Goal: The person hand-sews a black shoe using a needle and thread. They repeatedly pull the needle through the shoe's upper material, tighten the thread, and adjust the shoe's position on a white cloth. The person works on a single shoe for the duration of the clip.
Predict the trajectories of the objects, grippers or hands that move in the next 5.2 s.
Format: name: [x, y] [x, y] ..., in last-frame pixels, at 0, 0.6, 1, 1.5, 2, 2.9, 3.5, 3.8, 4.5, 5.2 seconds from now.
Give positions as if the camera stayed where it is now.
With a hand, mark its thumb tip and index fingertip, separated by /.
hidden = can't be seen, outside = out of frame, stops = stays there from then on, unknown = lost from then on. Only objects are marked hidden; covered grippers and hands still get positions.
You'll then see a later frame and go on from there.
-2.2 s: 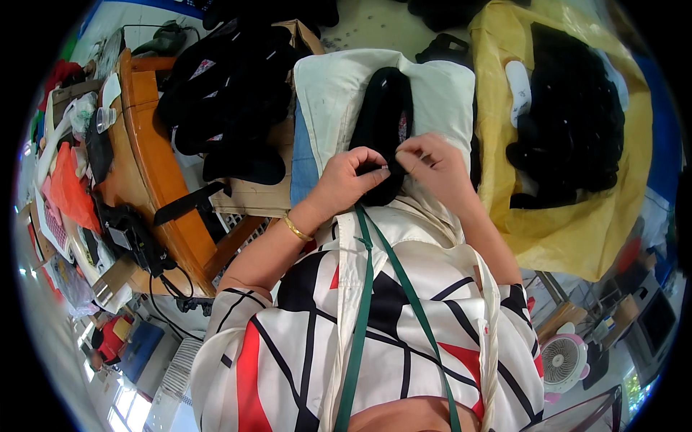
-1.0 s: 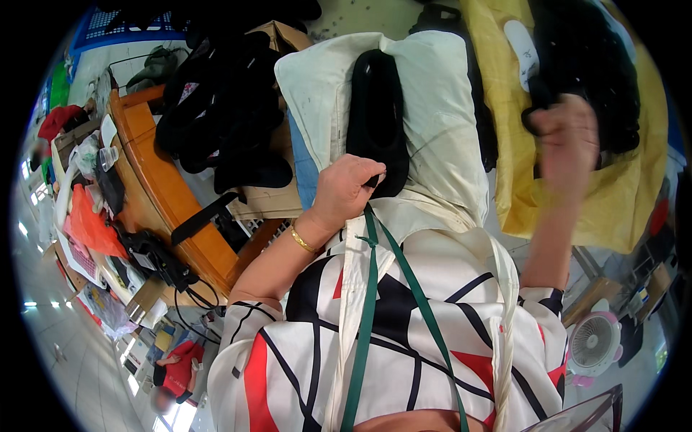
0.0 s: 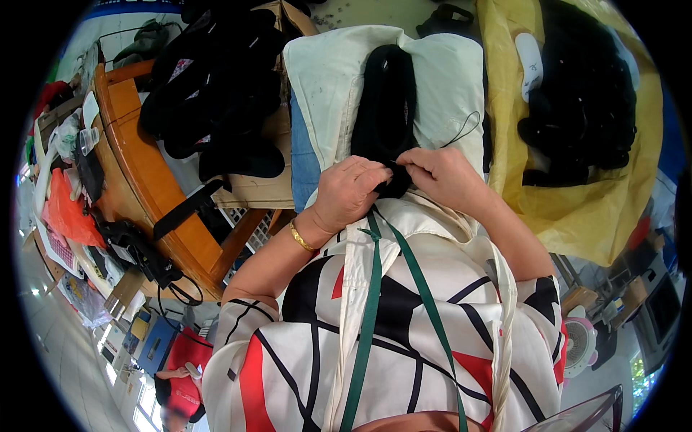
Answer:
needle with black thread: [394, 163] [390, 162] [375, 150] [401, 116] [450, 98] [394, 168] [393, 168] [391, 168] [391, 167] [376, 159]
left hand: [371, 186]/[390, 173] [373, 184]/[385, 175] [374, 183]/[388, 172] [376, 176]/[385, 166] [384, 171]/[385, 164] [377, 172]/[379, 166] [374, 174]/[377, 167] [376, 171]/[378, 165] [376, 171]/[375, 164] [374, 171]/[372, 163]
right hand: [413, 167]/[406, 161] [397, 158]/[399, 152] [388, 147]/[389, 142] [408, 96]/[403, 109] [457, 106]/[450, 98] [408, 172]/[404, 168] [410, 175]/[401, 170] [408, 172]/[400, 169] [409, 173]/[399, 169] [387, 176]/[395, 167]

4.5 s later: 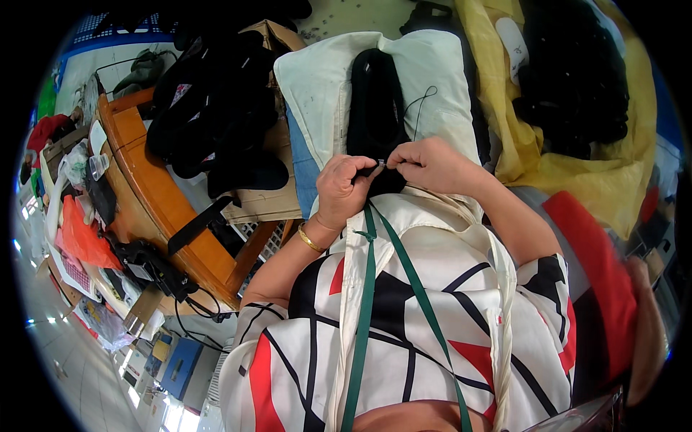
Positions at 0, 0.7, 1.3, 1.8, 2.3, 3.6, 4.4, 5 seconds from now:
black cloth shoe: [376, 113] [374, 109] [371, 103] [375, 102] [374, 91] [377, 121] [320, 62] [341, 129]
needle with black thread: [386, 164] [371, 158] [366, 154] [364, 151] [342, 139] outside hidden [475, 53]
left hand: [373, 170]/[370, 163] [370, 170]/[367, 162] [363, 172]/[366, 158] [365, 178]/[374, 163] [366, 179]/[375, 166] [373, 167]/[350, 175] [252, 87]/[252, 83] [286, 84]/[270, 98]
right hand: [403, 167]/[394, 165] [383, 173]/[391, 164] [372, 151]/[377, 148] [369, 148]/[375, 146] [349, 132]/[356, 129] unknown

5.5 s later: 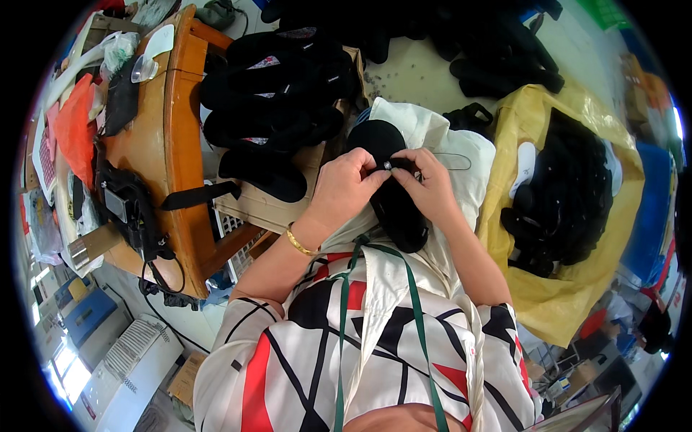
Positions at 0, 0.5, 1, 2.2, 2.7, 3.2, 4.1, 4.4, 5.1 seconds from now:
black cloth shoe: [391, 192] [389, 190] [393, 187] [396, 189] [403, 197] [385, 192] [378, 189] stops
needle with black thread: [398, 158] [397, 148] [416, 175] [432, 185] [500, 206] [385, 175] [377, 172] stops
left hand: [386, 174]/[369, 170] [376, 171]/[370, 160] [372, 160]/[364, 165] [367, 165]/[363, 158] [405, 175]/[364, 162] [368, 163]/[362, 169] [368, 160]/[363, 166] stops
right hand: [397, 171]/[397, 156] [393, 174]/[397, 166] [416, 182]/[426, 185] [467, 179]/[449, 184] [503, 212]/[500, 206] [393, 182]/[393, 180] [383, 177]/[386, 174] stops

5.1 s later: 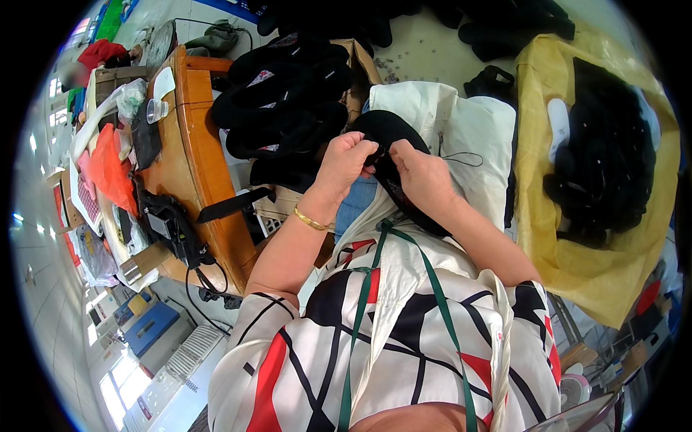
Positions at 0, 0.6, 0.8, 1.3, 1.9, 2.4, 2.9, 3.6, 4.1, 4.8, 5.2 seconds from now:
black cloth shoe: [391, 173] [407, 184] [405, 185] [414, 174] [419, 177] [410, 174] [401, 223] [410, 219] [413, 224] [401, 223] [409, 217]
needle with black thread: [387, 153] [375, 138] [377, 112] [604, 142] [430, 100] [433, 96] [431, 203] [496, 193] [440, 189] [420, 188] [563, 189]
left hand: [377, 143]/[372, 151] [376, 144]/[381, 147] [376, 144]/[377, 148] [383, 142]/[382, 147] [393, 160]/[390, 141] [399, 132]/[407, 108] [428, 187]/[441, 179] [427, 201]/[418, 201] [427, 185]/[423, 187] [423, 190]/[418, 194] [413, 184]/[411, 190]
right hand: [397, 158]/[399, 153] [384, 137]/[389, 137] [380, 113]/[383, 119] [597, 130]/[595, 136] [432, 109]/[429, 107] [450, 102]/[445, 122] [447, 203]/[440, 217] [500, 198]/[500, 194] [452, 193]/[451, 189] [432, 190]/[434, 189] [562, 188]/[561, 190]

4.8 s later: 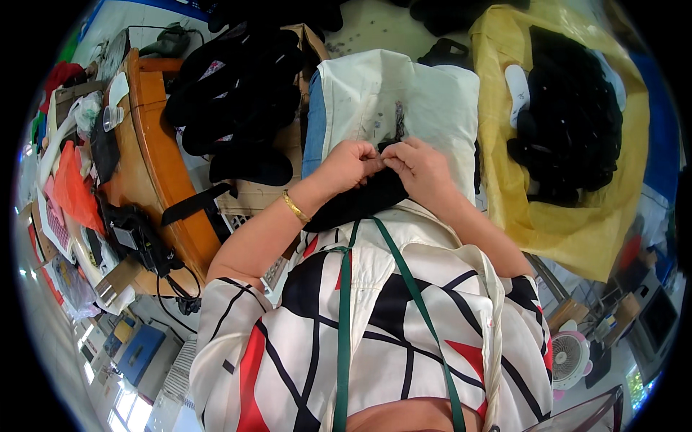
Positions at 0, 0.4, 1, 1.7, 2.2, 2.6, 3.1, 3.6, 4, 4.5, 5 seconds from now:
black cloth shoe: [365, 197] [372, 190] [378, 185] [383, 192] [385, 187] [381, 190] [374, 195] [394, 179] [393, 180] [385, 182] [367, 176]
needle with black thread: [379, 158] [529, 146] [541, 146] [525, 152] [515, 156] [391, 159] [383, 156] [550, 133] [561, 123] [546, 89] [418, 126]
left hand: [384, 161]/[378, 165] [373, 156]/[371, 162] [391, 160]/[383, 152] [410, 169]/[393, 170] [385, 149]/[382, 154] [384, 164]/[377, 166] [387, 159]/[387, 162] [391, 165]/[388, 163] [395, 159]/[391, 157] [391, 153]/[385, 151] [382, 136]/[378, 138]
right hand: [392, 158]/[394, 158] [527, 145]/[526, 147] [553, 150]/[549, 144] [610, 307]/[623, 297] [517, 160]/[519, 162] [408, 161]/[408, 158] [393, 153]/[394, 150] [548, 133]/[547, 136] [562, 128]/[558, 124] [560, 105]/[559, 99] [420, 149]/[423, 142]

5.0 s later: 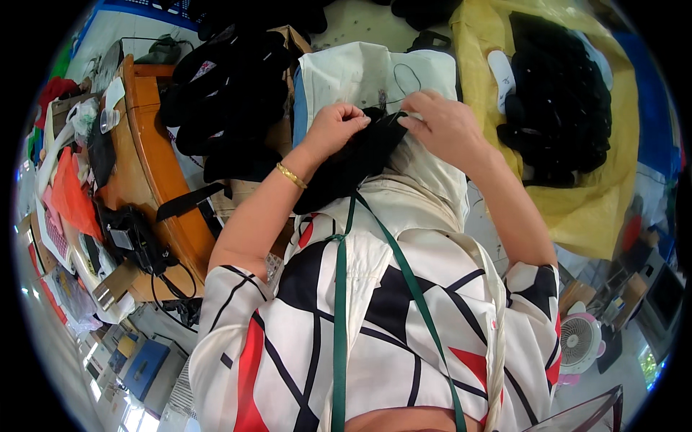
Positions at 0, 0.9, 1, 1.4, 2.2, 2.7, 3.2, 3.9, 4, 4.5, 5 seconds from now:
black cloth shoe: [355, 160] [361, 161] [363, 161] [359, 167] [358, 166] [376, 159] [367, 123] [358, 129] [360, 133] [610, 105] hidden
needle with black thread: [404, 114] [408, 110] [408, 110] [408, 110] [408, 110] [405, 144] [530, 99] [429, 127] [426, 129] [527, 133] [395, 133]
metal thread snips: hidden [440, 180] [434, 149] [380, 127] [380, 125] [398, 152] stops
small black fabric bow: hidden hidden hidden hidden hidden hidden hidden hidden hidden [384, 152] [374, 111]
left hand: [367, 121]/[364, 125] [370, 125]/[368, 127] [371, 125]/[369, 128] [370, 127]/[369, 129] [370, 127]/[368, 129] [373, 157]/[367, 159] [369, 157]/[366, 146] [369, 150]/[370, 141] [365, 151]/[371, 138] [378, 143]/[382, 133] [372, 110]/[371, 113]
right hand: [404, 127]/[407, 121] [442, 181]/[439, 178] [435, 162]/[431, 162] [390, 141]/[404, 140] [386, 151]/[395, 144] [418, 139]/[418, 135] [532, 104]/[531, 95] [399, 126]/[410, 139] [401, 126]/[406, 142] [550, 131]/[536, 124] [397, 126]/[394, 126]

